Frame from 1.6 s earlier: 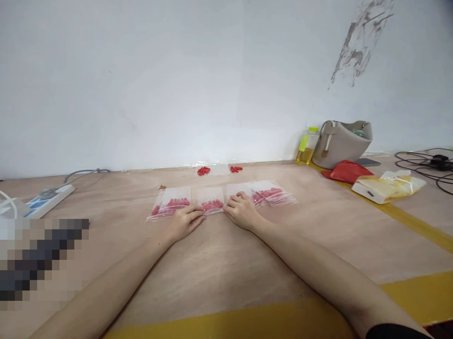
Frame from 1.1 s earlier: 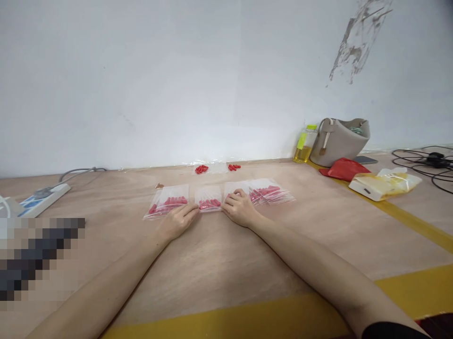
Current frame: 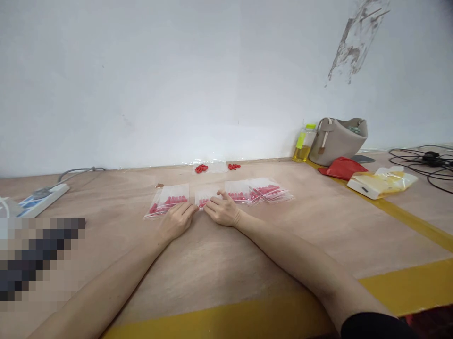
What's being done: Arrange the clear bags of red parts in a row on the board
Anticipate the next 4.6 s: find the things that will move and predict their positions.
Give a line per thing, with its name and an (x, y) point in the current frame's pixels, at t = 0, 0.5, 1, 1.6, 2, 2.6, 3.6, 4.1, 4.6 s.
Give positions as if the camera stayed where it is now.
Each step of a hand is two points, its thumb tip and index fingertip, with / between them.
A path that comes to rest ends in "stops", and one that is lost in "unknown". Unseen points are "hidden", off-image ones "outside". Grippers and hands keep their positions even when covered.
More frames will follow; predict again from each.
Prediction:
clear bag of red parts: (207, 199) (194, 199) (202, 197) (194, 194) stops
clear bag of red parts: (175, 195) (175, 195) (175, 195) (161, 189) (206, 192) (221, 194) stops
left hand: (193, 210)/(197, 210) (180, 208)/(183, 208) (176, 208)/(179, 197) (156, 189)/(158, 189) (204, 200)/(208, 196) (210, 206)/(214, 202) (205, 207)/(207, 207) stops
right hand: (207, 206)/(208, 210) (248, 193)/(247, 196) (202, 220)/(196, 211) (194, 214)/(190, 205) (227, 205)/(230, 205) (232, 200)/(233, 203) (210, 205)/(212, 208) (220, 203)/(221, 205) (234, 198)/(235, 202)

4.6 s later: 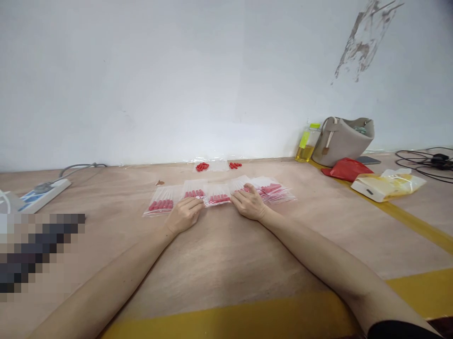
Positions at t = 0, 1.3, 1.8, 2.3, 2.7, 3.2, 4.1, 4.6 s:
clear bag of red parts: (219, 195) (187, 192) stops
clear bag of red parts: (161, 201) (161, 199) (188, 196) (223, 192) (220, 197) stops
left hand: (202, 208)/(206, 207) (163, 198)/(151, 193) unknown
right hand: (234, 198)/(235, 202) (233, 203)/(232, 205) (233, 203)/(232, 205) (235, 201)/(230, 195) (233, 200)/(233, 205) (232, 201)/(232, 202) (214, 203)/(214, 206) (233, 201)/(231, 204)

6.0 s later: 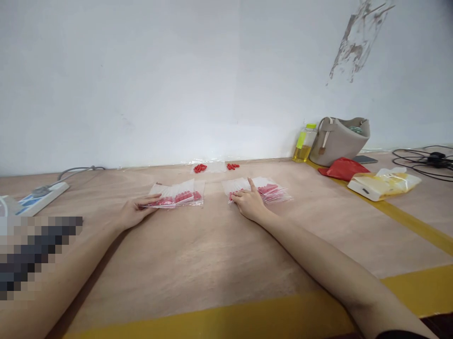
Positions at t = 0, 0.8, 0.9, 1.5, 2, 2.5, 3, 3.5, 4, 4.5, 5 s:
clear bag of red parts: (236, 189) (226, 196) (227, 195) (222, 195) (222, 195) (220, 195) (220, 195) (221, 194) (161, 192) (166, 199) (157, 199)
clear bag of red parts: hidden hidden hidden hidden hidden (254, 189) (254, 189) (253, 191) (253, 190) (247, 191) (223, 194)
left hand: (158, 206)/(162, 198) (217, 208)/(220, 207) (217, 209)/(221, 207) (213, 207)/(216, 205) (212, 207)/(214, 207) (210, 206)/(211, 208) (209, 207)/(210, 209) (209, 201)/(220, 194) (153, 199)/(155, 191) (170, 210)/(180, 192) (216, 207)/(220, 199)
right hand: (238, 199)/(232, 199) (240, 201)/(239, 201) (241, 200)/(239, 201) (238, 201)/(236, 204) (233, 202)/(232, 203) (217, 203)/(219, 207) (239, 198)/(237, 201) (240, 207)/(240, 194) (274, 196)/(265, 191) (251, 186)/(246, 190) (228, 206)/(223, 195)

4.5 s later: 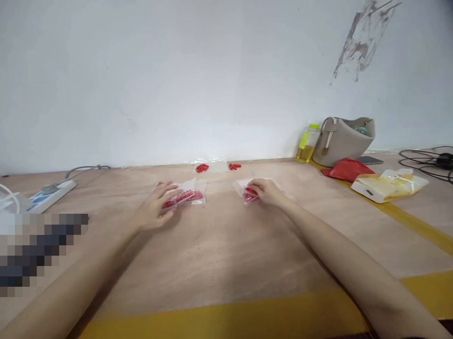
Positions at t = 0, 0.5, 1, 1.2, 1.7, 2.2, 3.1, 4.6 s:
clear bag of red parts: (168, 198) (157, 198) stops
clear bag of red parts: (248, 191) (224, 193) (221, 194) (221, 194) (220, 194) (222, 194) (221, 194) (176, 194)
clear bag of red parts: hidden hidden (245, 189) (245, 189) (245, 189) (245, 189) (245, 189) (233, 194)
left hand: (172, 209)/(182, 191) (217, 206)/(222, 199) (215, 207)/(220, 205) (213, 207)/(216, 206) (210, 205)/(213, 203) (209, 206)/(212, 206) (209, 205)/(210, 207) (170, 200)/(175, 193)
right hand: (252, 186)/(247, 190) (229, 205)/(225, 195) (239, 210)/(241, 201) (233, 206)/(232, 204) (238, 199)/(233, 200) (239, 200)/(239, 204) (225, 201)/(225, 204) (235, 210)/(233, 199)

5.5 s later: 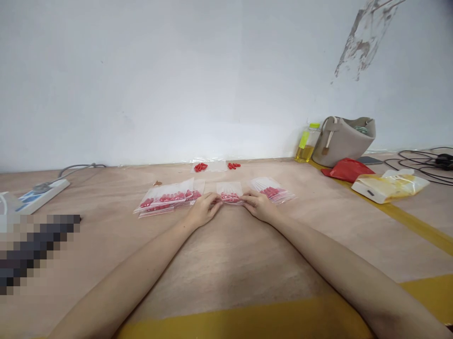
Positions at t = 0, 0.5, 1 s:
right hand: (243, 203)/(237, 199) (246, 199)/(245, 201) (226, 203)/(226, 203)

